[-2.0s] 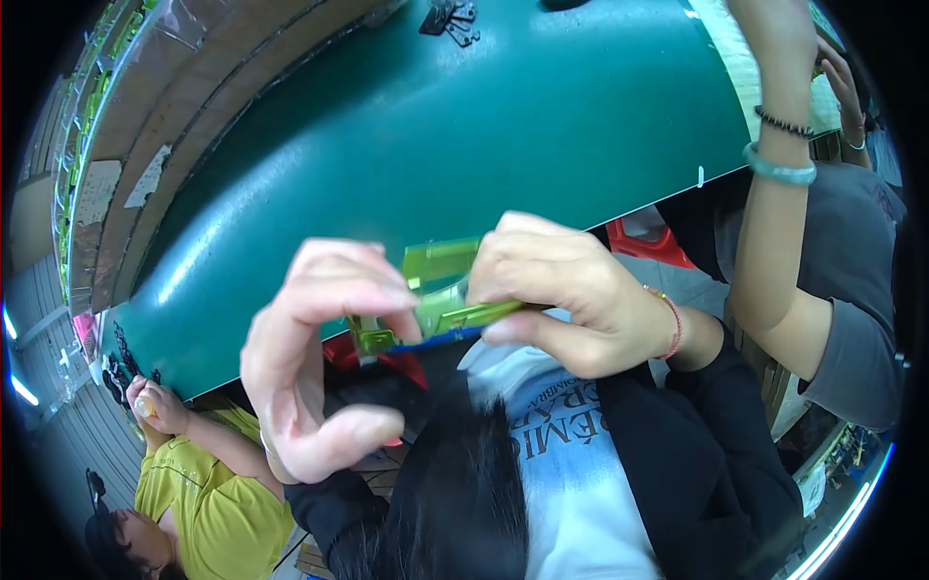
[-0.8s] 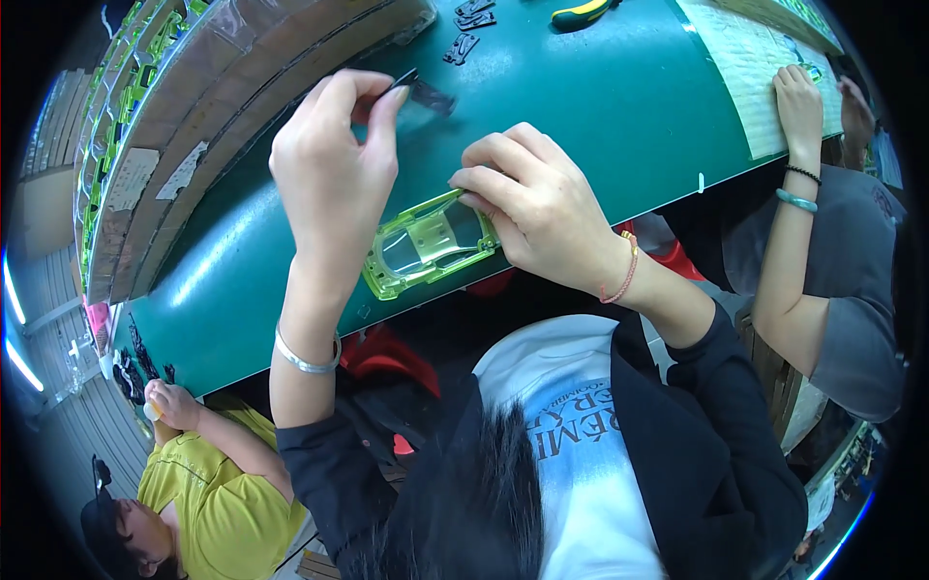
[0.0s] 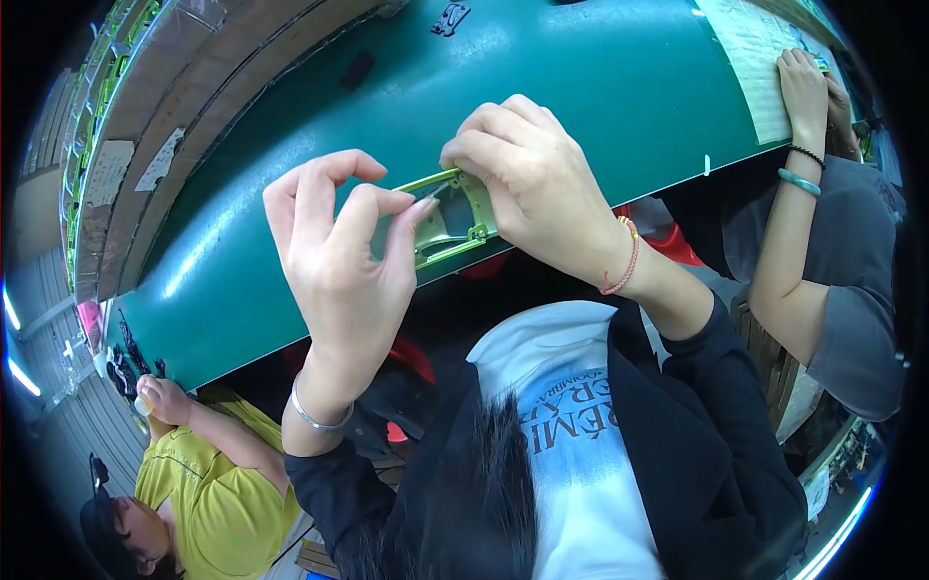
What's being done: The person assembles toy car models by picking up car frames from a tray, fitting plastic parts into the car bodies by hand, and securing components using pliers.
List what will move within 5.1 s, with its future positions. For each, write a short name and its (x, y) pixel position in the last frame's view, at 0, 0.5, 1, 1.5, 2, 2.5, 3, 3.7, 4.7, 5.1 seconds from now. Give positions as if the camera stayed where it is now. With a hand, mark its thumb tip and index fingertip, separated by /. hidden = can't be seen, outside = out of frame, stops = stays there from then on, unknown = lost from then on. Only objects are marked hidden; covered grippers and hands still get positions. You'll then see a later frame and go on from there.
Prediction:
green toy car body: (443, 220) (437, 226) (433, 219) (441, 220) (446, 220) (452, 224) (443, 244) (434, 263) (431, 247) (439, 241)
left hand: (406, 212)/(395, 211) (413, 213)/(400, 212) (414, 205)/(398, 207) (413, 210)/(407, 217) (417, 202)/(407, 197) (412, 201)/(414, 197) (409, 212)/(409, 206) (394, 244)/(397, 232) (405, 261)/(362, 216) (480, 280)/(435, 252)
right hand: (479, 167)/(459, 160) (475, 177)/(456, 169) (469, 174)/(444, 166) (467, 182)/(452, 174) (471, 177)/(455, 174) (463, 187)/(450, 183) (451, 208)/(445, 203) (440, 238)/(440, 230) (462, 223)/(448, 203) (501, 225)/(454, 209)

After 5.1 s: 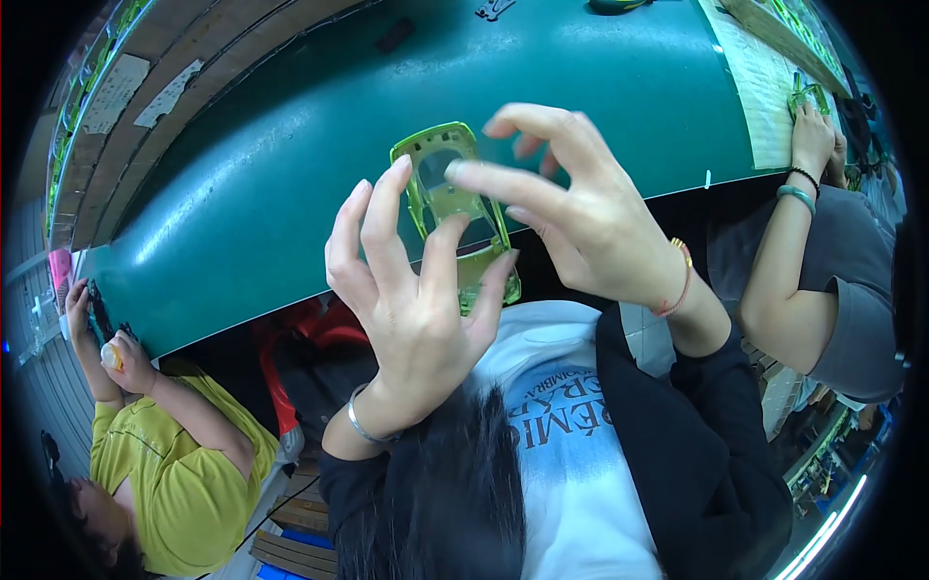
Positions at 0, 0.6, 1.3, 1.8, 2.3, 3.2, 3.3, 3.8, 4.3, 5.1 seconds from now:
green toy car body: (456, 215) (453, 198) (444, 207) (467, 231) (467, 232) (429, 181) (430, 182) (432, 185) (456, 224) (505, 269)
left hand: (490, 260)/(452, 224) (443, 252)/(437, 245) (441, 253)/(437, 244) (373, 263)/(444, 235) (371, 263)/(445, 235) (414, 235)/(421, 211) (412, 237)/(422, 213) (414, 239)/(416, 222) (422, 246)/(427, 236) (481, 286)/(485, 232)
right hand: (523, 206)/(483, 181) (479, 236)/(478, 225) (496, 240)/(464, 185) (461, 281)/(430, 180) (459, 284)/(432, 170) (456, 222)/(449, 210) (457, 223)/(449, 212) (469, 219)/(448, 210) (474, 211)/(455, 186) (466, 163)/(459, 187)

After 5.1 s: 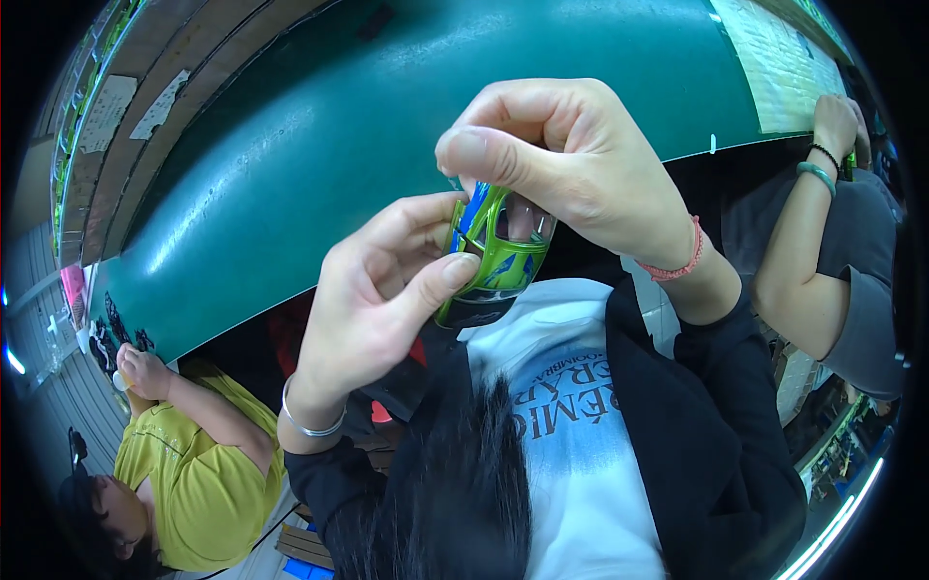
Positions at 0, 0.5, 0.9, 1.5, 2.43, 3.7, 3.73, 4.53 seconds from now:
green toy car body: (498, 246) (494, 228) (534, 199) (605, 212) (602, 241) (566, 359) (568, 356) (566, 339)
black plastic door panel: hidden hidden hidden (550, 245) (560, 306) (520, 301) (523, 300) (489, 290)
left hand: (475, 266)/(479, 211) (415, 222)/(417, 184) (466, 204)/(465, 190) (535, 251)/(534, 208) (521, 308)/(530, 280) (520, 303)/(514, 277) (523, 303)/(516, 277) (509, 284)/(479, 275)
right hand: (442, 140)/(443, 166) (466, 150)/(453, 136) (560, 174)/(484, 146) (647, 174)/(545, 154) (609, 228)/(549, 217) (508, 372)/(521, 432) (508, 374)/(532, 432) (519, 391)/(505, 282)

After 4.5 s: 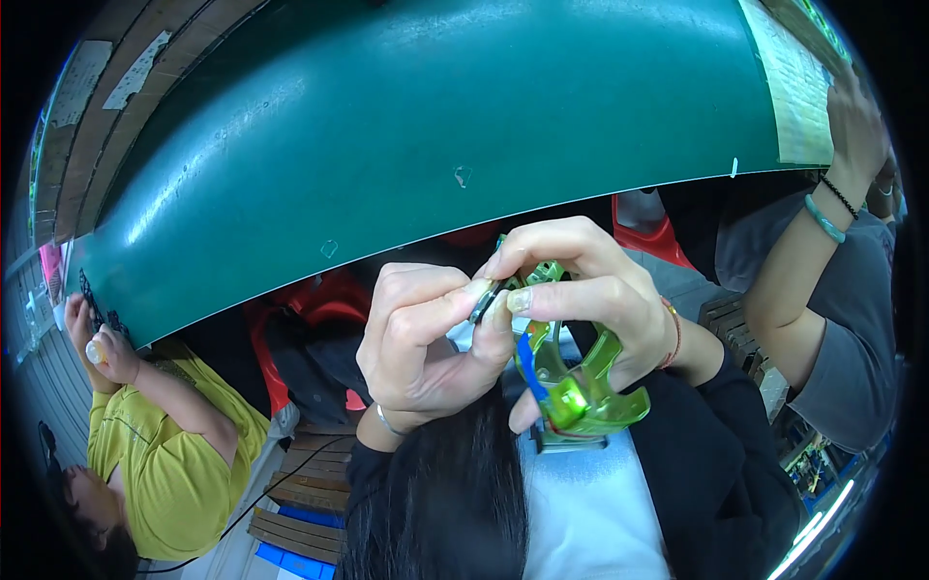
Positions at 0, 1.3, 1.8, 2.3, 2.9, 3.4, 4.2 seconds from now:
green toy car body: (569, 362) (572, 271) (559, 279) (530, 282) (534, 296) (557, 274) (461, 277)
black plastic door panel: (486, 302) (521, 329) (526, 339) hidden hidden (507, 323) hidden
left hand: (507, 293)/(477, 285) (500, 318)/(494, 300) (495, 350)/(508, 323) (471, 349)/(485, 337) (482, 351)/(494, 342) (487, 321)/(481, 293) (439, 304)/(427, 283)
right hand: (511, 413)/(511, 301) (584, 191)/(492, 242) (533, 253)/(495, 300) (486, 279)/(488, 303) (502, 269)/(476, 300) (540, 248)/(494, 275) (457, 374)/(452, 255)

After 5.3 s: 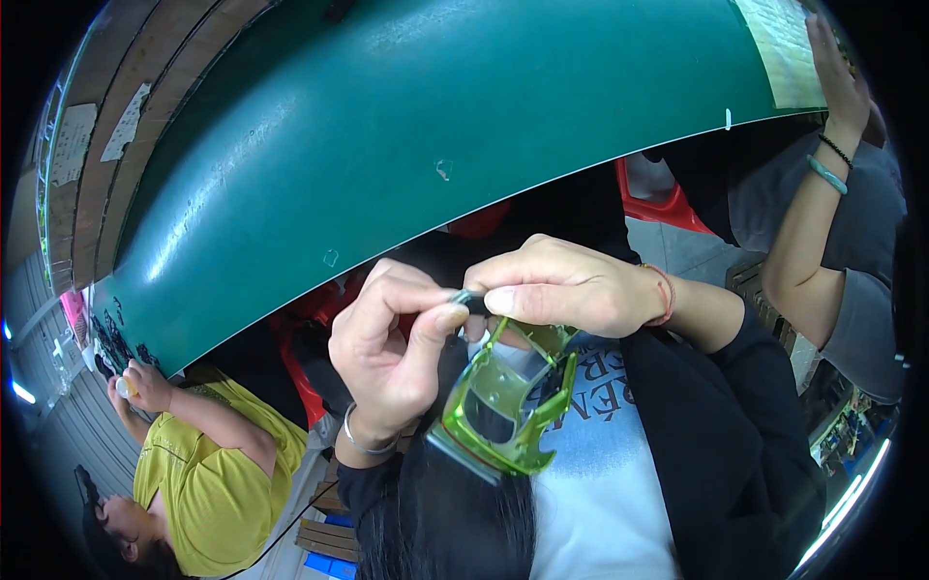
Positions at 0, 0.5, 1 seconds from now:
black plastic door panel: (470, 300) (452, 326) (463, 312)
left hand: (462, 304)/(447, 303) (456, 323)/(434, 324) (464, 314)/(445, 319)
right hand: (487, 311)/(497, 339) (475, 336)/(454, 332) (473, 348)/(455, 354)

